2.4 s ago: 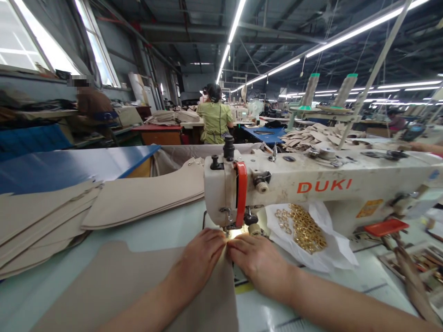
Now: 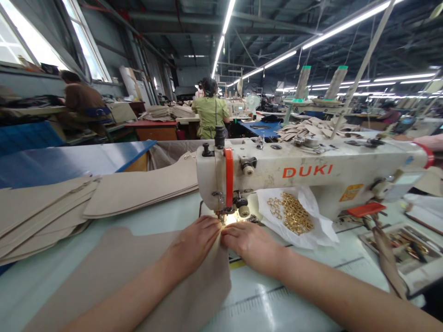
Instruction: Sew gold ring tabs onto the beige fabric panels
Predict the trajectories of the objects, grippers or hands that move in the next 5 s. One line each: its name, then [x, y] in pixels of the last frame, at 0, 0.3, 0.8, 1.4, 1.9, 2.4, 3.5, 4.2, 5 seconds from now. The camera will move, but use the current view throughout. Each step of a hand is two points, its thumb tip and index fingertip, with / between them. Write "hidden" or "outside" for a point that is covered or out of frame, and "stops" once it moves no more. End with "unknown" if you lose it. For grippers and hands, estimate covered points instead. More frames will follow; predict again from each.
beige fabric panel: [138, 279] [146, 271] [149, 269] [149, 266] [145, 270] [142, 274] outside [19, 308] [139, 180]
left hand: [220, 231]/[225, 234] [219, 228]/[225, 231] [219, 227]/[226, 227] [218, 227]/[225, 227] [218, 226]/[225, 226] [219, 225]/[224, 227] [204, 254]/[209, 259] outside [161, 198]/[156, 190]
right hand: [226, 248]/[225, 247] [225, 245]/[224, 243] [224, 245]/[223, 243] [223, 244]/[222, 243] [223, 244]/[221, 242] [224, 242]/[221, 241] [209, 283]/[209, 291] [215, 285]/[199, 278] [215, 266]/[204, 269]

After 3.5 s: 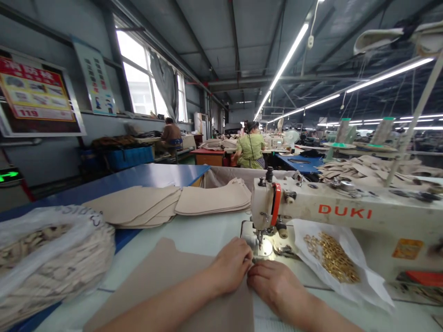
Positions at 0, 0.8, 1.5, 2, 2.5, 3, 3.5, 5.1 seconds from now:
beige fabric panel: [176, 290] [190, 236] [215, 193] [213, 197] stops
beige fabric panel: [132, 202] [132, 202] [132, 202] [130, 204] [130, 198] [171, 263] [187, 268] [189, 270]
left hand: [247, 261]/[251, 267] [138, 270]/[147, 270] [218, 209]/[215, 202] [152, 207]/[143, 204] [134, 189]/[132, 202] [207, 282]/[226, 260] [225, 287]/[235, 259] unknown
right hand: [251, 284]/[250, 293] [261, 277]/[250, 268] [256, 273]/[247, 272] [261, 275]/[249, 273] [259, 273]/[249, 276] [259, 273]/[246, 260] [253, 278]/[243, 274] [252, 284]/[244, 280]

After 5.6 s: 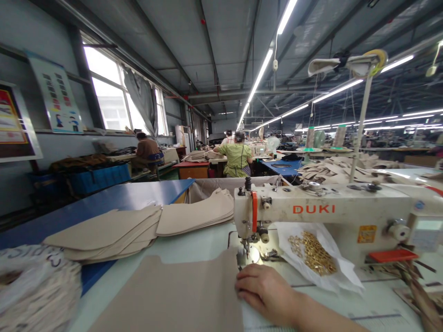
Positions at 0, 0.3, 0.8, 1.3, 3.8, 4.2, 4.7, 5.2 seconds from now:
beige fabric panel: [174, 297] [173, 297] [178, 283] stops
small beige fabric tab: hidden hidden [246, 264] [245, 264] [237, 249] [236, 249] [237, 254] [240, 262]
small gold ring: hidden hidden hidden hidden hidden hidden [277, 254] [257, 260]
right hand: [240, 295]/[234, 296] [239, 297]/[234, 297] [247, 269]/[244, 271] [243, 268]/[253, 281] [311, 258]/[308, 258] [310, 257]/[307, 261] [282, 258]/[279, 257] [260, 260]/[259, 262]

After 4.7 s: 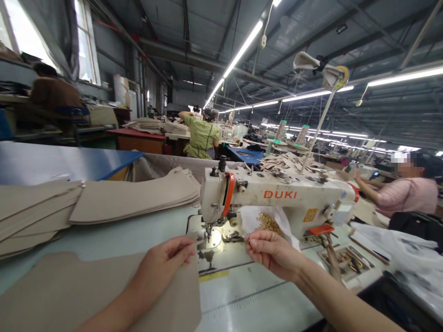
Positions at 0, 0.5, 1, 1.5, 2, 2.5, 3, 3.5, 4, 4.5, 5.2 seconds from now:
beige fabric panel: [107, 295] [107, 295] [107, 295] [107, 295] [107, 295] [107, 295] [107, 295] [107, 295] [107, 295] [107, 295] [91, 326]
small beige fabric tab: [198, 243] [202, 252] [199, 250] [198, 257] [194, 251] [192, 260] [197, 253] [198, 252] stops
small gold ring: [245, 240] [222, 248] [204, 250] [199, 257] [200, 251] [194, 259] [196, 255] [198, 255] [200, 256] [198, 258] [194, 258]
left hand: [195, 247]/[196, 247] [199, 255]/[202, 260] [202, 251]/[200, 258] [203, 256]/[194, 258] [202, 251]/[196, 251] [192, 264]/[190, 263] [196, 256]/[193, 255] [196, 255]/[194, 255] [198, 256]/[200, 253] [199, 257]/[200, 261] [187, 270]/[196, 256]
right hand: [250, 243]/[245, 242] [227, 247]/[224, 249] [206, 246]/[208, 249] [197, 258]/[200, 257] [201, 250]/[203, 251] [190, 265]/[197, 261] [202, 253]/[203, 261] [202, 254]/[204, 261] [202, 254]/[201, 261] [206, 257]/[201, 263] [206, 261]/[205, 264]

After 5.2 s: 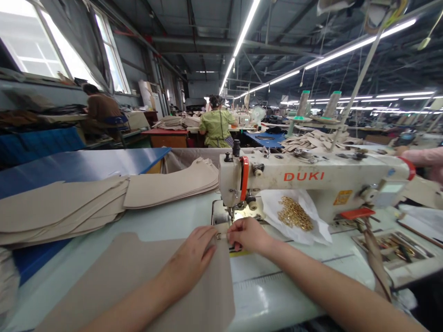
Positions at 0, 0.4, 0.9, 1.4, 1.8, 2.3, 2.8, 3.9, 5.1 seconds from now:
beige fabric panel: [147, 281] [148, 282] [150, 282] [153, 278] [153, 278] [156, 273] [154, 275] [171, 252] [170, 258]
left hand: [213, 246]/[221, 235] [218, 238]/[225, 239] [221, 234]/[224, 243] [223, 233]/[225, 243] [223, 234]/[224, 243] [224, 234]/[225, 242] [226, 234]/[226, 243] [231, 219]/[234, 224] [228, 229]/[235, 226]
right hand: [230, 239]/[229, 241] [228, 236]/[228, 237] [229, 234]/[229, 239] [238, 260]/[232, 256] [229, 259]/[232, 258] [228, 261]/[228, 262] [228, 257]/[228, 258] [235, 239]/[233, 236] [236, 245]/[233, 242]

